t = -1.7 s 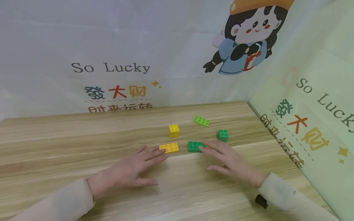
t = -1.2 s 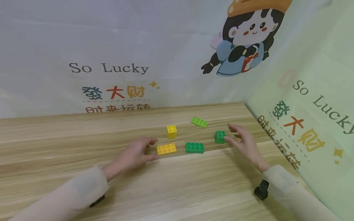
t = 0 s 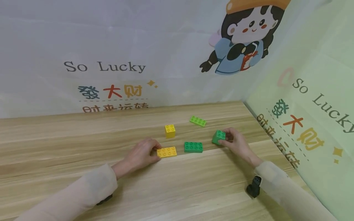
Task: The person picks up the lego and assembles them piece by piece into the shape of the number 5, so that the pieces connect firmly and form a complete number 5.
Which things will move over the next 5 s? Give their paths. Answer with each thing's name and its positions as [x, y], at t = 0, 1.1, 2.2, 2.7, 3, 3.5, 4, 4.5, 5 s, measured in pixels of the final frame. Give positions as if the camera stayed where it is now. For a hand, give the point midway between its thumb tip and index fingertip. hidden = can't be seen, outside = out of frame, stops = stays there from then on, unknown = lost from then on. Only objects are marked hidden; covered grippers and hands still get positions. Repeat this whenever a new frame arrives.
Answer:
flat yellow 2x4 lego plate: [166, 152] [170, 162] stops
dark green 2x2 lego brick: [219, 138] [181, 157] [177, 157] stops
left hand: [158, 151] [162, 159] stops
right hand: [214, 135] [179, 155] [175, 156] stops

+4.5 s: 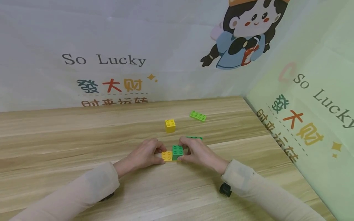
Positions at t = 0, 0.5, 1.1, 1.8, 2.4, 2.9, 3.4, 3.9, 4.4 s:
dark green 2x4 lego brick: [194, 138] [194, 138] [194, 138] [194, 138] [192, 142] [188, 137] [176, 142] [174, 144] [173, 146]
right hand: [175, 152] [175, 152] [174, 151] [191, 135] [193, 140] [189, 138] [179, 143] [177, 144] [176, 145]

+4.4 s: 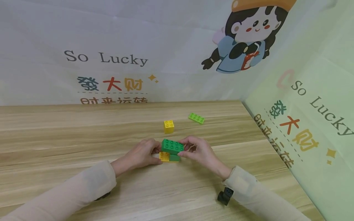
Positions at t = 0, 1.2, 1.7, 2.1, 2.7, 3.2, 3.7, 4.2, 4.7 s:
left hand: [158, 155] [158, 155] [158, 155] [157, 155] [157, 155] [157, 155] [157, 155] [157, 155] [155, 142]

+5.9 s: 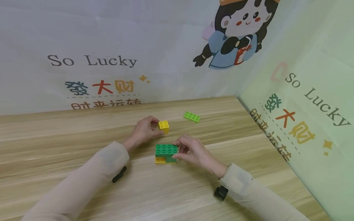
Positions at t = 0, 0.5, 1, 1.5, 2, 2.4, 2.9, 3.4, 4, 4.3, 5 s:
yellow 2x2 lego brick: [164, 127] [164, 127] [158, 128] [157, 135] [160, 140] [162, 142] stops
left hand: [158, 126] [159, 126] [153, 127] [152, 134] [155, 139] [156, 141] [156, 142] [156, 144] stops

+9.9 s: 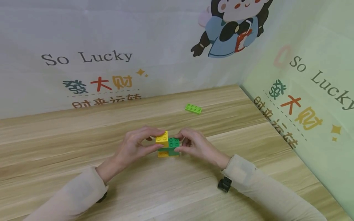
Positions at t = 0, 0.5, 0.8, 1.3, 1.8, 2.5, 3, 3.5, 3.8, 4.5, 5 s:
right hand: [172, 143] [171, 144] [171, 143] [171, 144] [171, 143] [170, 143] [178, 126] [188, 109] [188, 109] [187, 109] [186, 111]

